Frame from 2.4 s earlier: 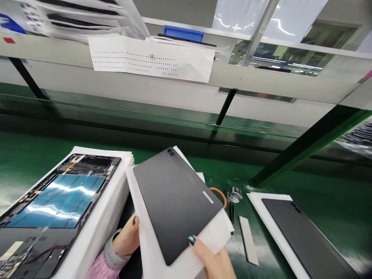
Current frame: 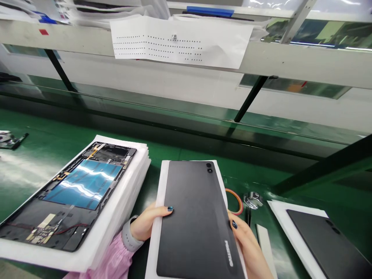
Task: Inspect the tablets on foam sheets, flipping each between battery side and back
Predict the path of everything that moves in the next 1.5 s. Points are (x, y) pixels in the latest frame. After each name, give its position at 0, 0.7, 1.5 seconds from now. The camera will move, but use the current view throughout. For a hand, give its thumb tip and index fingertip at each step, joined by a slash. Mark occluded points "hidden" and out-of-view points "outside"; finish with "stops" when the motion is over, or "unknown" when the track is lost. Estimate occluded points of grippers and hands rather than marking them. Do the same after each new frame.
dark gray tablet back cover: (196, 220) (198, 216) (195, 211)
white foam sheet: (192, 222) (194, 230) (189, 217)
left hand: (173, 211)/(180, 207) (172, 202)/(176, 210) unknown
right hand: (230, 219)/(220, 211) (236, 228)/(217, 210) (221, 229)/(213, 205)

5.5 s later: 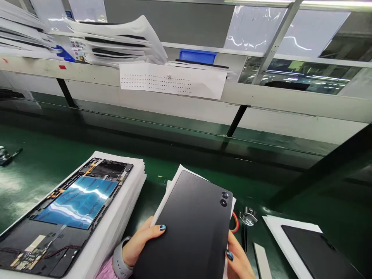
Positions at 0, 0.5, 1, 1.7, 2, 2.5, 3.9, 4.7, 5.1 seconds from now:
dark gray tablet back cover: (189, 232) (185, 245) (187, 246) (190, 248) (194, 250) (192, 248) (189, 246) stops
white foam sheet: (186, 231) (184, 243) (185, 244) (188, 246) (190, 247) (190, 245) (188, 243) stops
left hand: (164, 226)/(169, 222) (168, 233)/(171, 228) (169, 235)/(170, 227) (167, 239)/(170, 234) (168, 241)/(173, 235) (169, 239)/(171, 237) (167, 236)/(168, 232) (166, 236)/(166, 232) (168, 234)/(173, 229)
right hand: (228, 245)/(217, 225) (230, 225)/(228, 217) (233, 225)/(227, 214) (236, 220)/(224, 214) (240, 227)/(232, 219) (237, 224)/(227, 212) (236, 227)/(231, 217) (243, 231)/(236, 227) (243, 234)/(233, 224)

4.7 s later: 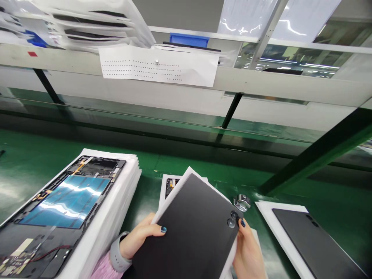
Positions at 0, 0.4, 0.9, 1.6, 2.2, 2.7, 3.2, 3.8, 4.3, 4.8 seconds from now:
dark gray tablet back cover: (186, 236) (186, 236) (187, 237) (187, 237) (191, 241) (192, 239) (190, 235) (186, 224) (165, 199) (159, 204)
white foam sheet: (185, 232) (184, 233) (185, 234) (186, 235) (184, 240) (184, 240) (184, 234) (184, 219) (169, 199) (167, 205)
left hand: (162, 228)/(163, 224) (165, 226)/(170, 220) (165, 226)/(171, 214) (164, 227)/(164, 225) (164, 232)/(162, 227) (163, 232)/(161, 227) (165, 226)/(162, 224) (156, 220)/(160, 213) (148, 202)/(158, 199) unknown
right hand: (237, 217)/(230, 214) (237, 220)/(228, 211) (247, 234)/(232, 230) (238, 224)/(234, 220) (257, 221)/(244, 241) (261, 228)/(245, 245) (247, 227)/(240, 227) (238, 191)/(237, 216) (213, 142)/(207, 167) (241, 86)/(234, 98)

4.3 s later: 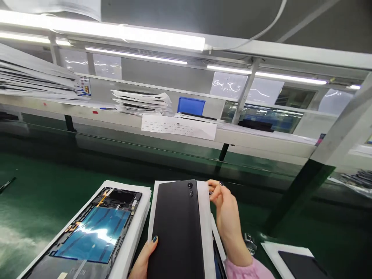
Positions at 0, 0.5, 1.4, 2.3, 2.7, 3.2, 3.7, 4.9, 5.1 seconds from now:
dark gray tablet back cover: (177, 236) (170, 242) (158, 252) (197, 248) (200, 247) (200, 250) (201, 250) (199, 250) (196, 249)
white foam sheet: (181, 236) (178, 244) (173, 257) (191, 251) (196, 252) (197, 255) (198, 256) (196, 255) (193, 254)
right hand: (220, 183)/(217, 202) (232, 140)/(228, 148) (256, 200)/(254, 206) (229, 216)/(222, 214) (229, 218)/(234, 227) (230, 226)/(241, 236) (226, 223)/(235, 233) (224, 227)/(227, 231) (220, 222)/(219, 226)

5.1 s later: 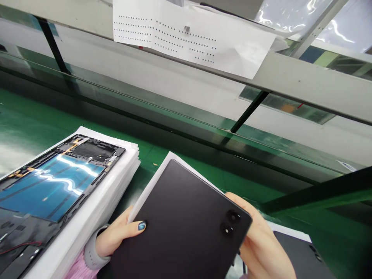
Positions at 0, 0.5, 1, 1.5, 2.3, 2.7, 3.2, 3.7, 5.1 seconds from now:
left hand: (146, 222)/(158, 208) (146, 228)/(161, 205) (145, 231)/(160, 205) (143, 231)/(156, 211) (144, 229)/(153, 211) (145, 230)/(153, 214) (146, 225)/(152, 208) (148, 226)/(155, 214) (142, 226)/(151, 210)
right hand: (224, 210)/(219, 212) (223, 193)/(220, 209) (224, 196)/(225, 211) (221, 201)/(223, 213) (220, 213)/(220, 213) (219, 215)/(223, 220) (216, 211)/(217, 208) (219, 217)/(225, 227) (231, 191)/(228, 201)

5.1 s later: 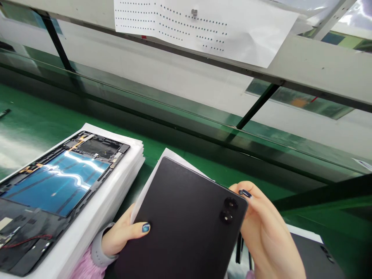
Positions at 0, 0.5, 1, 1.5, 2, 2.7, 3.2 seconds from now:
dark gray tablet back cover: (179, 228) (180, 229) (184, 232) (187, 231) (189, 233) (189, 232) (187, 231)
white foam sheet: (177, 224) (177, 225) (181, 228) stops
left hand: (149, 223)/(157, 207) (148, 225)/(155, 209) (148, 228)/(155, 213) (148, 229)/(156, 215) (149, 229)/(156, 216) (152, 227)/(158, 217) (150, 226)/(154, 216)
right hand: (241, 190)/(238, 200) (259, 197)/(255, 204) (239, 202)/(239, 213) (236, 207)/(245, 220) (236, 216)/(242, 226) (231, 218)/(239, 227) (227, 210)/(235, 222)

